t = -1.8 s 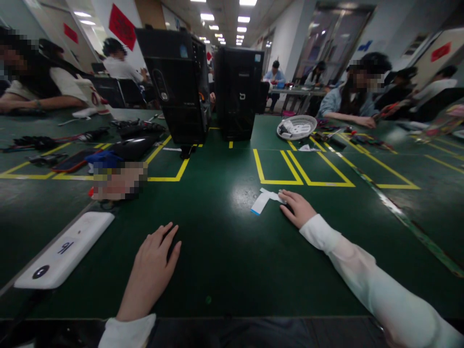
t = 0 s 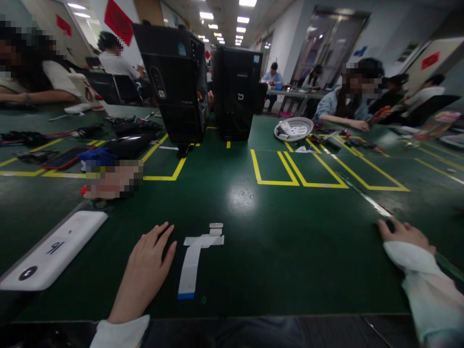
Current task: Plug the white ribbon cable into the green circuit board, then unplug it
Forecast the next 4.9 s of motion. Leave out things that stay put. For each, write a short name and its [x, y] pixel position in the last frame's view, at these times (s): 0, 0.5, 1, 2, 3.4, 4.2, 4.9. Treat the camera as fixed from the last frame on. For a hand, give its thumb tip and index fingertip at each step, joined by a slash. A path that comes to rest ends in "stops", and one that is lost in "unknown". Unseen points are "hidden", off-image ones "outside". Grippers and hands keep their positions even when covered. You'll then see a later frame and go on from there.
white ribbon cable: [193, 252] [193, 252] [193, 252] [193, 252] [189, 239] [208, 229] [209, 227]
long green circuit board: [377, 206] [362, 208] [348, 210] [231, 184] [208, 206] stops
left hand: [176, 244]/[172, 226] [175, 244]/[172, 227] [175, 244]/[171, 226] [176, 244]/[172, 226] [217, 251]/[227, 233] [237, 242]/[240, 224] [236, 237]/[240, 222]

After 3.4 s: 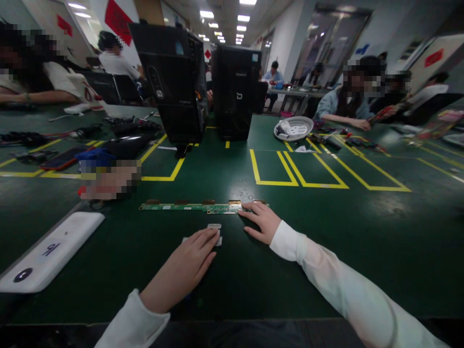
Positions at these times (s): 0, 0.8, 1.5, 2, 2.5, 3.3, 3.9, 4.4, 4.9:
white ribbon cable: [186, 241] [206, 230] [207, 229] [213, 239] [213, 239] [214, 242] [282, 250] [349, 249] [377, 248]
long green circuit board: [205, 207] [206, 207] [206, 208] [205, 207] [204, 207] [206, 209] [270, 215] [343, 219] [370, 218]
left hand: [214, 253]/[224, 235] [235, 243]/[238, 225] [234, 238]/[238, 223] [219, 238]/[225, 225] [171, 243]/[171, 225] stops
right hand: [245, 228]/[238, 213] [246, 227]/[239, 212] [246, 229]/[238, 213] [246, 228]/[238, 212] [247, 228]/[239, 212] [234, 239]/[226, 221] [302, 248]/[290, 233] [372, 259]/[360, 243] [405, 263]/[390, 253]

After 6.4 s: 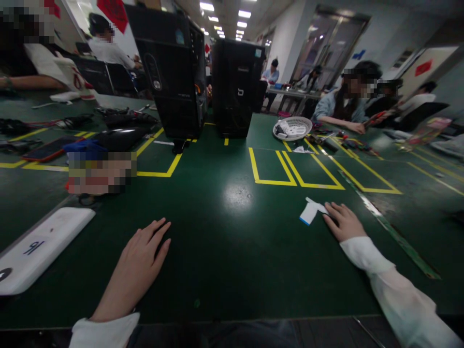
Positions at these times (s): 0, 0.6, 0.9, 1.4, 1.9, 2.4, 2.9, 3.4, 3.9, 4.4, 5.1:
white ribbon cable: [312, 209] [217, 229] [192, 257] [188, 259] stops
long green circuit board: [376, 213] [376, 213] [376, 213] [376, 213] [376, 213] [359, 213] [322, 207] [272, 205] [218, 207] [215, 206] [209, 208]
left hand: [171, 243]/[170, 223] [170, 241]/[169, 223] [170, 241]/[169, 223] [169, 241]/[169, 223] [169, 241]/[169, 223] [170, 241]/[169, 223] [170, 241]/[169, 223] [169, 242]/[169, 223] [169, 241]/[169, 223] [170, 241]/[169, 223] [186, 247]/[189, 227]
right hand: [325, 215]/[324, 205] [236, 225]/[229, 212] [214, 254]/[207, 232] [225, 241]/[221, 216] [336, 199]/[349, 197] [340, 210]/[349, 206] [321, 221]/[318, 208] [274, 224]/[269, 206] [216, 234]/[216, 211] [244, 219]/[240, 205] [246, 227]/[242, 209]

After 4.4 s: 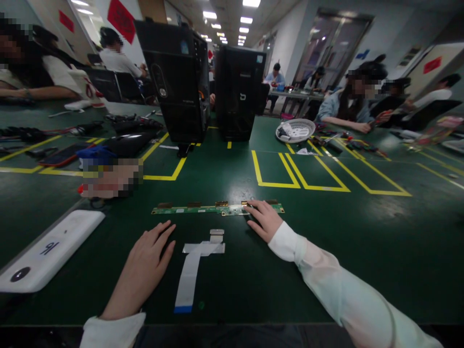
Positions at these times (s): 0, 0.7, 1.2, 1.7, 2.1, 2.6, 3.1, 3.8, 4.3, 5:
white ribbon cable: [192, 261] [192, 261] [204, 242] [210, 237] [211, 237] [212, 234] [217, 245] [216, 247] [216, 247] [291, 243]
long green circuit board: [218, 209] [213, 211] [213, 211] [212, 212] [212, 212] [212, 212] [211, 212] [210, 212] [210, 212] [294, 214]
left hand: [175, 243]/[174, 225] [190, 249]/[193, 230] [236, 253]/[235, 234] [243, 246]/[242, 229] [243, 244]/[242, 227] [243, 242]/[242, 225] [211, 246]/[208, 225] [181, 243]/[175, 225] stops
right hand: [247, 221]/[243, 208] [249, 230]/[245, 211] [247, 231]/[243, 214] [245, 230]/[241, 215] [246, 231]/[241, 215] [247, 233]/[241, 215] [247, 231]/[241, 215] [237, 242]/[229, 223] [238, 245]/[231, 224] [321, 253]/[309, 233]

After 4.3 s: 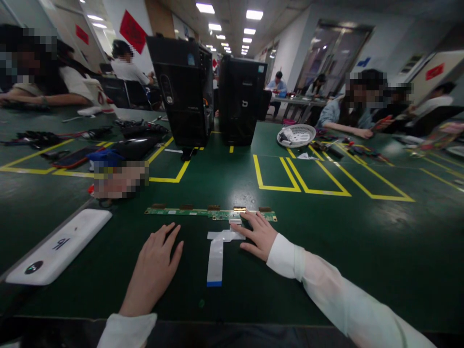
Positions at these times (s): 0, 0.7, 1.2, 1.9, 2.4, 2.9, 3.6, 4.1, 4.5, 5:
white ribbon cable: [217, 247] [291, 247] [323, 231] [350, 212] [350, 210] [350, 209] [349, 214] [307, 212] [271, 210] [197, 258]
long green circuit board: [212, 214] [293, 216] [342, 222] [376, 215] stops
right hand: [239, 247]/[232, 226] [321, 257]/[310, 237] [349, 253]/[348, 238] [369, 229]/[378, 229] [369, 226]/[374, 224] stops

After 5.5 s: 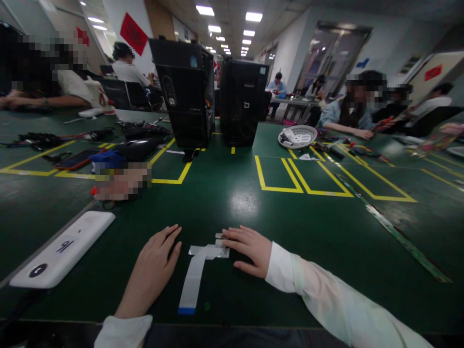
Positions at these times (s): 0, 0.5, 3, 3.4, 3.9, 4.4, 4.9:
white ribbon cable: [197, 264] [197, 262] [197, 263] [197, 263] [197, 263] [197, 263] [197, 247]
long green circuit board: [383, 219] [383, 219] hidden [286, 202] [222, 204] [222, 203] [220, 212]
left hand: [180, 244]/[179, 228] [180, 244]/[181, 228] [181, 245]/[180, 229] [182, 246]/[179, 229] [182, 245]/[179, 228] [182, 245]/[182, 227] [227, 265]/[232, 244]

